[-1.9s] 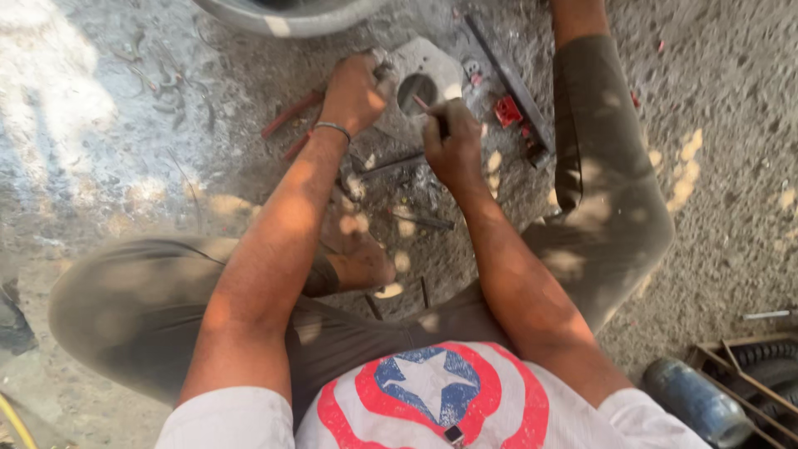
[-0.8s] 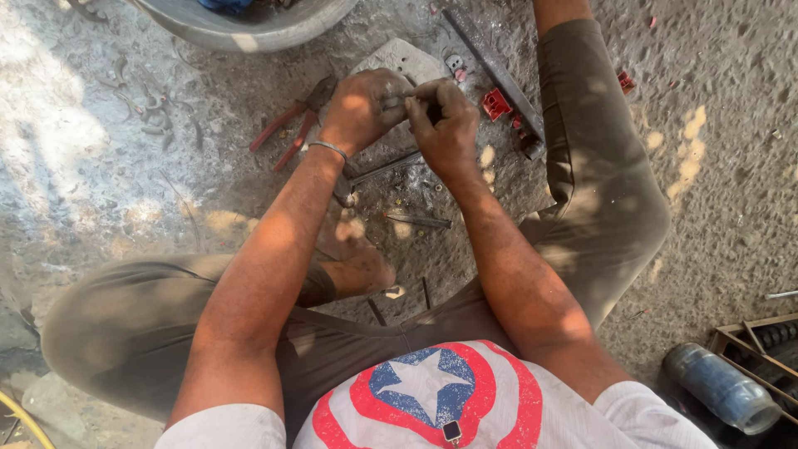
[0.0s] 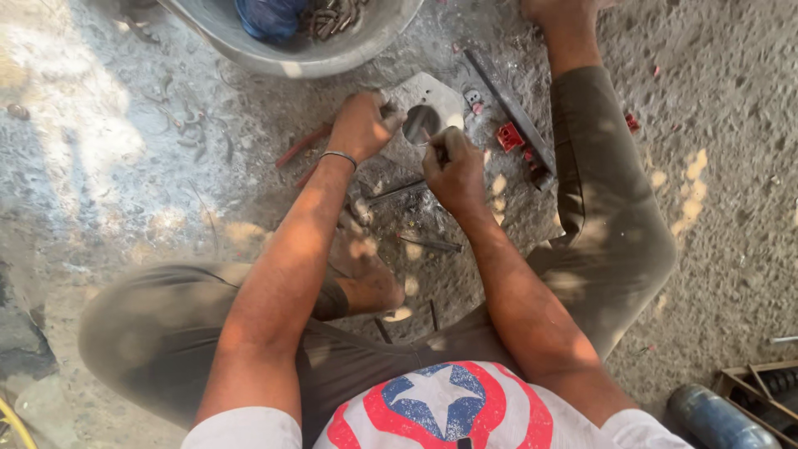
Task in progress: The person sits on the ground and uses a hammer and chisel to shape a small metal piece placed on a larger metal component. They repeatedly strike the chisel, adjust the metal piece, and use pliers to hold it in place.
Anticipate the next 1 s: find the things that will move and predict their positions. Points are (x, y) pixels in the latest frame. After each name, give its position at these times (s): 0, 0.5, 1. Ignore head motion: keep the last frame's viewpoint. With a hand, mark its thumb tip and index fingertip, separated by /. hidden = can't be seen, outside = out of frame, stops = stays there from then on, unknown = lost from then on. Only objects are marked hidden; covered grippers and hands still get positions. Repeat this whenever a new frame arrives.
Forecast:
small metal piece: (388, 110) (406, 119) (427, 129)
left hand: (404, 118)/(389, 117) (423, 130)/(395, 142) (427, 138)/(432, 124)
right hand: (427, 145)/(434, 144) (426, 143)/(434, 144) (427, 137)/(438, 127)

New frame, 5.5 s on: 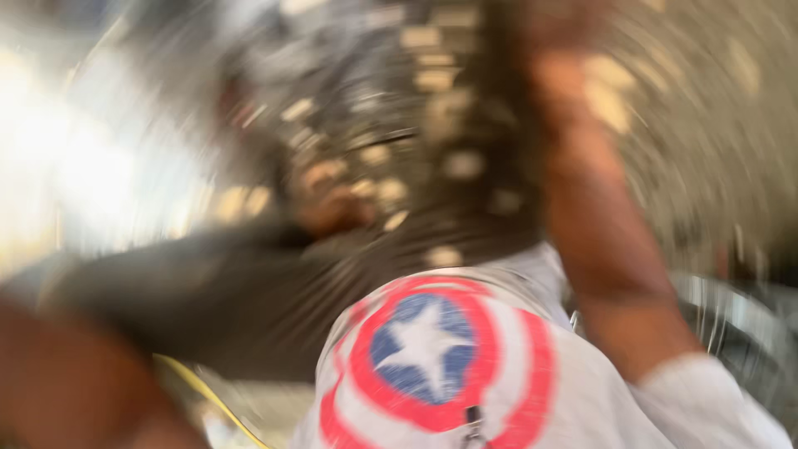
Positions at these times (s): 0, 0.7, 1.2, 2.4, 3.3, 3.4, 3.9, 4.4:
metal hammer: hidden (309, 84) (309, 84) (338, 67) (305, 93) (288, 52) (281, 35) (283, 27)
left hand: (144, 147)/(141, 131) (170, 176)/(158, 168) (188, 143)/(180, 145) (214, 59)/(210, 56) (248, 37)/(246, 34) (256, 38)/(258, 36) (264, 52)/(263, 38) (266, 49)/(263, 43)

